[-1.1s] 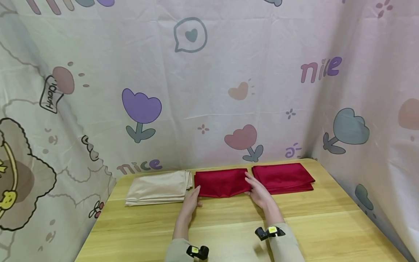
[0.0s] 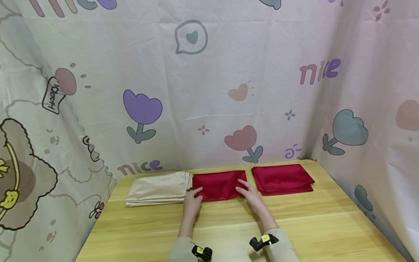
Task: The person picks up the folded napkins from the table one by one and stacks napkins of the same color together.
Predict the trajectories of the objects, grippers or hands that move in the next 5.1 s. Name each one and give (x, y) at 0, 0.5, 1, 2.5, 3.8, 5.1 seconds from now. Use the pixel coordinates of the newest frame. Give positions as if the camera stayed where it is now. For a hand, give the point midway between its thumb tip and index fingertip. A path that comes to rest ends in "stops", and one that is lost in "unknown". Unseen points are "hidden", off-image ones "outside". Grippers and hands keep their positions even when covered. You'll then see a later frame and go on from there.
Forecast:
left hand: (197, 194) (199, 192) (199, 190) (202, 190) (202, 187) (197, 183)

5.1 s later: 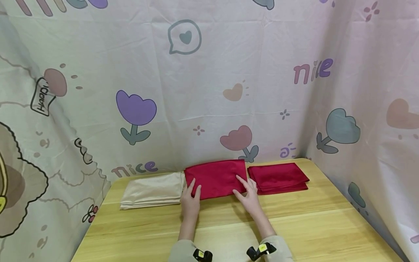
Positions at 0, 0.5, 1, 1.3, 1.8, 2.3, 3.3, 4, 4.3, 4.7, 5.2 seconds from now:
folded red napkin: (216, 179) (216, 177) (220, 181) (220, 180) (221, 178) (221, 178) (221, 178) (233, 180) (237, 182) (243, 181) (252, 179)
left hand: (193, 184) (190, 183) (194, 186) (193, 186) (195, 186) (198, 182) (197, 181) (209, 182) (214, 182) (220, 182) (229, 182)
right hand: (230, 185) (230, 183) (232, 182) (232, 182) (232, 182) (234, 181) (237, 182) (250, 184) (254, 186) (260, 185) (268, 184)

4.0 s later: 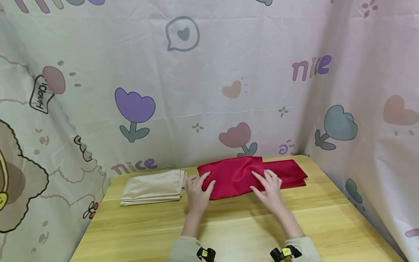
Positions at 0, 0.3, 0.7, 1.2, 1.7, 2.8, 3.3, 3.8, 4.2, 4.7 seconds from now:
folded red napkin: (231, 177) (235, 178) (241, 178) (250, 176) (256, 175) (266, 172) (268, 169) (272, 168) (274, 168) (276, 167)
left hand: (208, 179) (212, 179) (219, 179) (227, 179) (234, 178) (245, 176) (246, 172) (250, 171) (255, 171) (257, 171)
right hand: (248, 180) (252, 182) (258, 182) (265, 181) (272, 180) (282, 176) (284, 172) (288, 170) (290, 169) (291, 169)

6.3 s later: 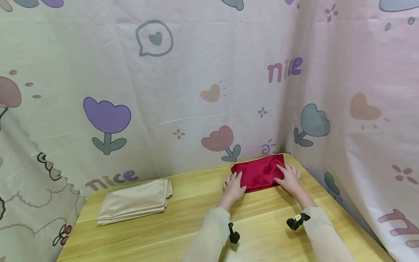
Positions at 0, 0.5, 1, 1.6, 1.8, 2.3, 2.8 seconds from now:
left hand: (240, 180) (241, 185) (240, 187) (239, 188) (238, 188) (231, 195) (222, 198)
right hand: (274, 173) (273, 173) (274, 174) (280, 174) (282, 175) (288, 182) (284, 187)

